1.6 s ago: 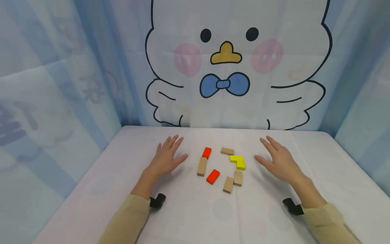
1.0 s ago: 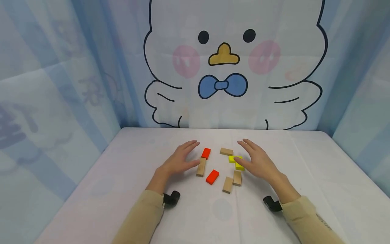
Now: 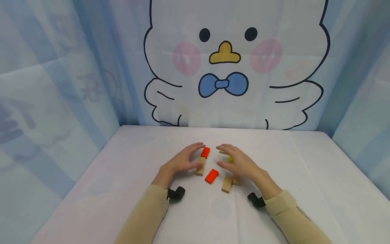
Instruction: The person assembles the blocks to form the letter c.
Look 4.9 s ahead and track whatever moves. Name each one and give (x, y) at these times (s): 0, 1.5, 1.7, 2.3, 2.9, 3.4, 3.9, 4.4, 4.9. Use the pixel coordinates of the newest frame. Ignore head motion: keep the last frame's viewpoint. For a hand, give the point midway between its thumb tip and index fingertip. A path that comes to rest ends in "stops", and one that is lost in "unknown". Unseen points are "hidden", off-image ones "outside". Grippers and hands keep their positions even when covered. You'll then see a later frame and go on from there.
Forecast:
right hand: (218, 155) (215, 175) (216, 175) (216, 174) (216, 175) (214, 177) stops

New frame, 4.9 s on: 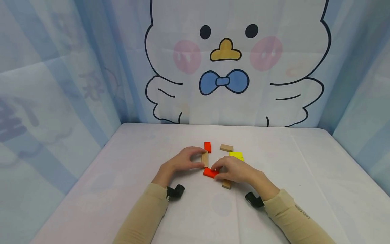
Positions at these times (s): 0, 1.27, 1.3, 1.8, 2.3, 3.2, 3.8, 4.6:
right hand: (214, 175) (213, 175) (213, 175) (217, 169) (226, 174) (235, 177) (235, 179) (231, 181)

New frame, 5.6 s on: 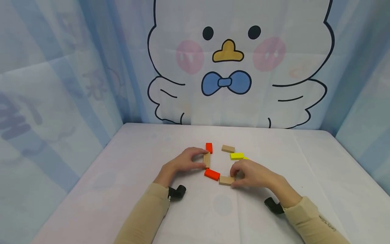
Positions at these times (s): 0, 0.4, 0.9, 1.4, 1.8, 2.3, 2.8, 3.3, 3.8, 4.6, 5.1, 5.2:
right hand: (232, 181) (237, 174) (244, 172) (246, 175) (245, 177) (244, 177) (244, 177) (242, 178) stops

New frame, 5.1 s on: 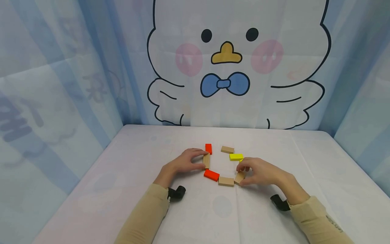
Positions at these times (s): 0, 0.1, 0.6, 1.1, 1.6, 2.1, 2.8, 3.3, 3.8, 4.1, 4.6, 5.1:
right hand: (239, 177) (239, 176) (245, 164) (246, 162) (245, 163) (245, 163) (242, 165) (241, 166) (240, 166) (241, 166) (241, 166) (241, 161)

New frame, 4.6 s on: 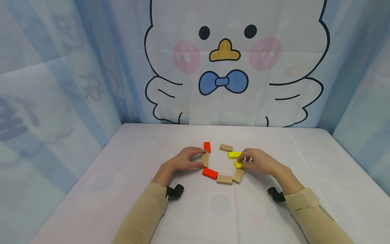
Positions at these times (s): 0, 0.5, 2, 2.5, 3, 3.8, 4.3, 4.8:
right hand: (240, 164) (239, 159) (212, 140) (210, 144) stops

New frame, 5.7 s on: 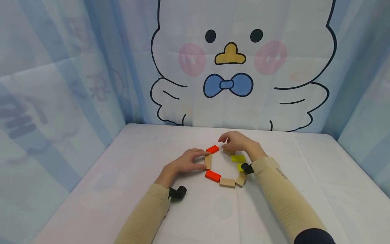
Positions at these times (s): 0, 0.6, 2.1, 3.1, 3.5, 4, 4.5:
right hand: (220, 145) (224, 147) (223, 175) (225, 173) (228, 168) (229, 161) (228, 151)

